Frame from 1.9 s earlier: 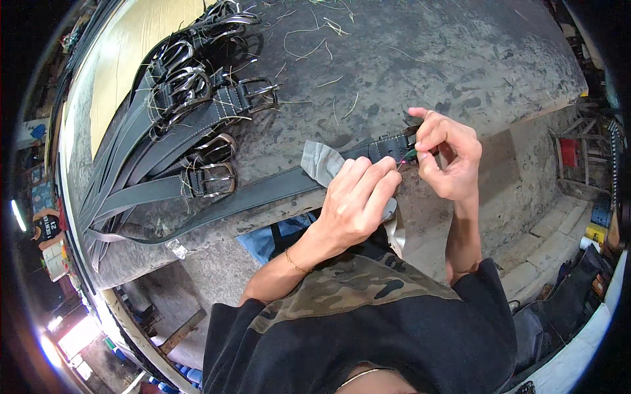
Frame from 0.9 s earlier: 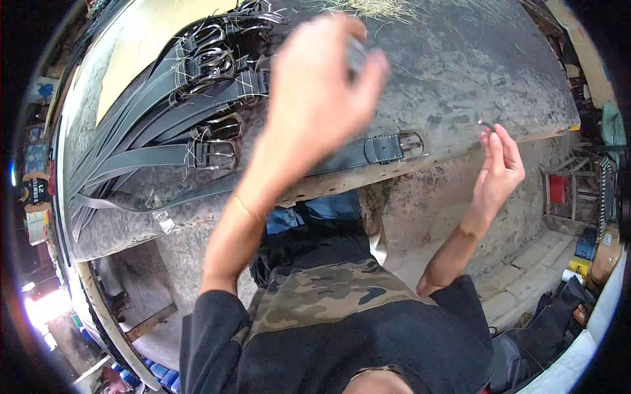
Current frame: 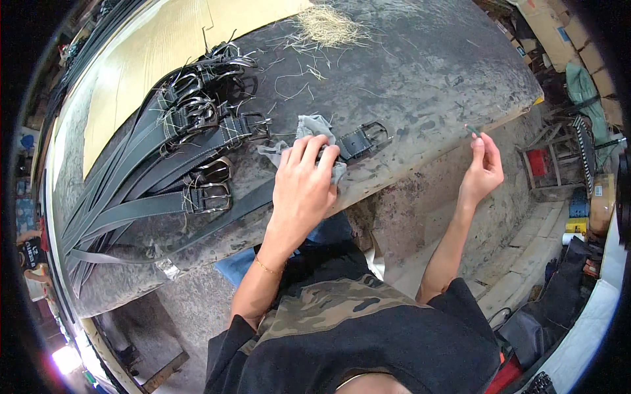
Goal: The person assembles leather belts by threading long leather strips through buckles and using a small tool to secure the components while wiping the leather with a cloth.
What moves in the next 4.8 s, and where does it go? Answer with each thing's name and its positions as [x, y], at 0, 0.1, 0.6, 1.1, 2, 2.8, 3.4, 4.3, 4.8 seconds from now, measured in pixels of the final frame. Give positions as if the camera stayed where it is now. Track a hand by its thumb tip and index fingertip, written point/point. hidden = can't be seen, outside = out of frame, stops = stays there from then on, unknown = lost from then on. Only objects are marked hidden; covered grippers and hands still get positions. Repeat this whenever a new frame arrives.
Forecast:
gray cloth: [314, 133] [314, 133] [314, 130] [279, 155] hidden hidden hidden [225, 207] [241, 198]
small green thread-burning tool: [472, 133] [468, 133] [463, 132] [459, 108] hidden outside [332, 4] [449, 139] [458, 140]
black leather belt with buckle: [248, 203] [248, 203] [242, 204] [225, 216] [74, 88] [137, 78] [142, 61] [122, 84] [122, 84]
black leather belt with buckle: [128, 211] [128, 211] [128, 211] [128, 211] [128, 211] [128, 211] [128, 211] [178, 214] [193, 205]
left hand: [334, 175]/[335, 156] [324, 180]/[334, 152] [329, 179]/[338, 149] [339, 156]/[331, 153] unknown
right hand: [474, 139]/[477, 133] [477, 139]/[478, 132] [473, 138]/[473, 133] [464, 118]/[457, 107] outside outside outside [453, 145]/[454, 137] [461, 149]/[460, 140]

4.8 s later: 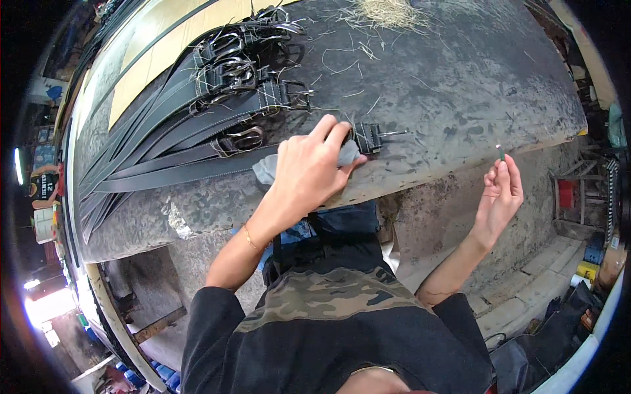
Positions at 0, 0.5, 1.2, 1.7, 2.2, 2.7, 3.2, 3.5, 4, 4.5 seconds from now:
gray cloth: [268, 169] [287, 164] [290, 167] [291, 167] [344, 116] [299, 162] [301, 161] [300, 163] [300, 163] [287, 166]
small green thread-burning tool: [501, 154] [416, 107] [384, 137] [384, 138] [485, 135] [450, 120] [401, 144] [391, 152] [387, 153] [410, 133]
black leather belt with buckle: [217, 168] [225, 167] [236, 166] [235, 166] [223, 163] [227, 165] [227, 165] [232, 163] [235, 163] [230, 164]
left hand: [362, 166]/[346, 131] [357, 159]/[368, 142] [352, 182]/[368, 149] [353, 176]/[367, 150] [342, 117]/[350, 86] [353, 178]/[359, 155] [354, 192]/[363, 171] [360, 190]/[367, 170] [360, 188]/[361, 173] [343, 181]/[363, 153]
right hand: [502, 164]/[503, 155] [427, 116]/[426, 109] [393, 141]/[398, 136] [394, 142]/[398, 137] [490, 147]/[492, 134] [457, 132]/[459, 119] [417, 142]/[418, 138] [400, 155]/[403, 151] [398, 156]/[400, 153] [419, 137]/[421, 134]

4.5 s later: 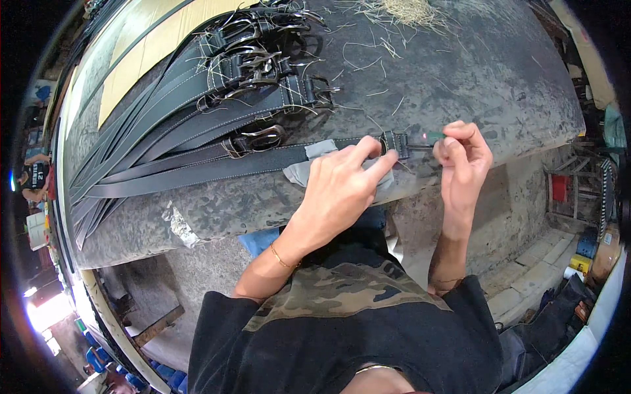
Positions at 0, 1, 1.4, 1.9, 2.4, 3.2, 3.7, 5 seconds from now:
gray cloth: [306, 167] [321, 164] [321, 164] [306, 156] [314, 161] [311, 164] [324, 162] [317, 157]
small green thread-burning tool: [434, 136] [390, 131] [389, 132] [422, 112] [388, 131] [428, 107] [410, 124] [388, 139]
black leather belt with buckle: [242, 165] [233, 169] [233, 168] [228, 169] [231, 169] [234, 169] stops
left hand: [364, 182]/[387, 155] [368, 200]/[385, 164] [367, 200]/[385, 164] [364, 175]/[385, 140] [362, 199]/[382, 164] [376, 177]/[383, 150] [372, 194]/[387, 166] [361, 197]/[376, 175]
right hand: [442, 140]/[446, 138] [400, 129]/[395, 123] [399, 129]/[394, 123] [430, 111]/[431, 105] [399, 125]/[394, 121] [441, 109]/[440, 100] [420, 123]/[418, 117] [401, 133]/[395, 127]

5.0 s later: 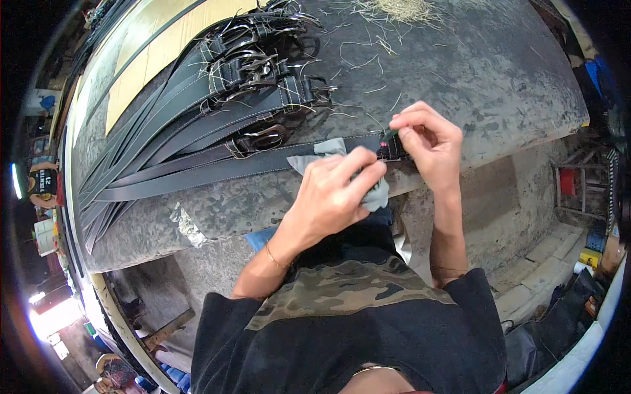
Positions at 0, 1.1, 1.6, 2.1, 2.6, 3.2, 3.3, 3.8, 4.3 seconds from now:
gray cloth: [320, 155] [388, 162] [244, 181] [347, 145] [304, 168] [288, 160] [288, 162] [290, 174] [297, 171]
small green thread-burning tool: [389, 135] [517, 140] [519, 148] [520, 154] [521, 150] [478, 101] [437, 84] [386, 107] [494, 77]
black leather belt with buckle: [242, 167] [254, 164] [254, 164] [249, 166] [212, 176] [240, 170] [239, 171] [245, 173] [252, 171]
left hand: [365, 193]/[379, 170] [357, 210]/[376, 189] [206, 206]/[177, 201] [342, 185]/[357, 154] [317, 179]/[332, 130] [364, 154]/[376, 137] [365, 165]/[371, 151] [361, 173]/[372, 161] [386, 177]/[385, 155]
right hand: [403, 129]/[396, 122] [519, 151]/[522, 142] [512, 155]/[515, 150] [519, 156]/[520, 150] [526, 158]/[527, 147] [482, 107]/[468, 96] [449, 87]/[432, 81] [393, 99]/[389, 103] [487, 83]/[476, 78]

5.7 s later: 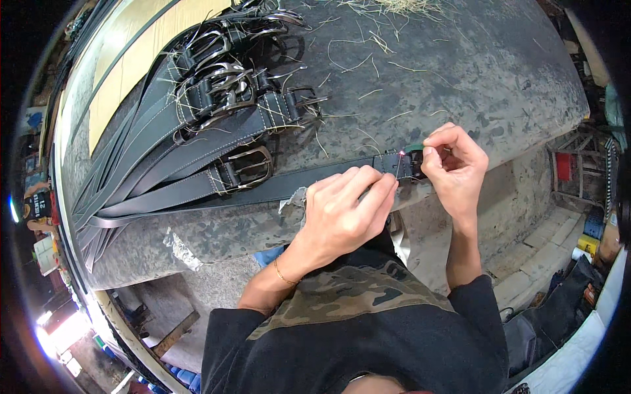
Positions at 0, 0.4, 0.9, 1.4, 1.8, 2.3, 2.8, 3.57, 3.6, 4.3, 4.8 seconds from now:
gray cloth: [296, 203] [295, 204] [288, 209] [285, 211] [287, 214] [286, 214] [281, 210] [272, 200] [272, 199] [263, 184] [270, 187]
small green thread-burning tool: [413, 148] [415, 147] [431, 140] [401, 142] [391, 152] [390, 153] [434, 124] [433, 120] [432, 120] [430, 119] [426, 122]
black leather belt with buckle: [258, 193] [257, 196] [257, 197] [256, 198] [252, 199] [252, 199] [252, 200] [249, 207] [250, 207] [239, 211] [239, 210]
left hand: [386, 187]/[391, 180] [383, 195]/[386, 189] [367, 197]/[376, 179] [371, 174]/[371, 166] [370, 178]/[369, 171] [370, 177]/[369, 172] [358, 199]/[373, 186] [363, 193]/[381, 174] [363, 192]/[380, 173] [346, 188]/[346, 180] [355, 192]/[364, 181]
right hand: [425, 150]/[427, 145] [425, 147]/[428, 143] [440, 141]/[439, 135] [422, 141]/[421, 134] [405, 152]/[404, 146] [405, 152]/[403, 146] [446, 126]/[444, 118] [446, 125]/[444, 117] [446, 125]/[444, 117] [445, 124]/[442, 114] [439, 126]/[438, 117]

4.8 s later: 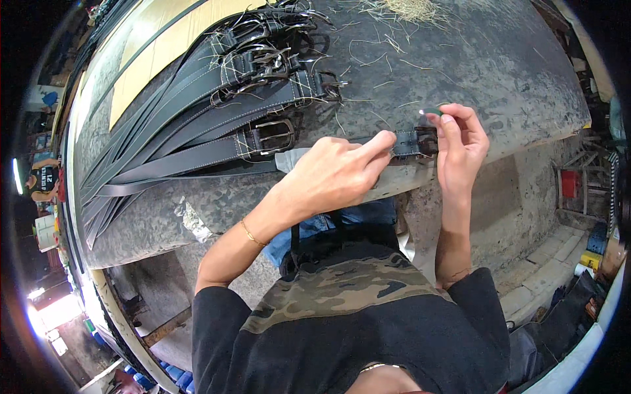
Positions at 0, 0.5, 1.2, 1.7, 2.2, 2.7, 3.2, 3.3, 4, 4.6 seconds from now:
gray cloth: [290, 160] [288, 177] [290, 179] [290, 178] [293, 162] [318, 185] [318, 187] [318, 188] [314, 169] [307, 159]
small green thread-burning tool: [432, 111] [406, 149] [401, 151] [406, 149] [465, 112] [424, 147] [419, 150] [419, 151] [454, 114] hidden
black leather belt with buckle: [261, 168] [268, 170] [270, 171] [268, 170] [269, 166] [284, 163] [286, 166] [286, 167] [280, 165] [274, 164]
left hand: [367, 171]/[376, 159] [366, 170]/[364, 164] [366, 172]/[367, 165] [368, 176]/[362, 169] [377, 117]/[380, 97] [393, 173]/[404, 159] [390, 175]/[397, 158] [390, 175]/[397, 157] [403, 149]/[403, 140] [387, 123]/[375, 101]
right hand: [443, 115]/[442, 107] [417, 144]/[417, 142] [413, 149]/[414, 145] [417, 139]/[417, 137] [472, 120]/[472, 112] [435, 147]/[436, 141] [429, 149]/[431, 144] [428, 149]/[431, 145] [465, 124]/[462, 110] [526, 150]/[530, 146]

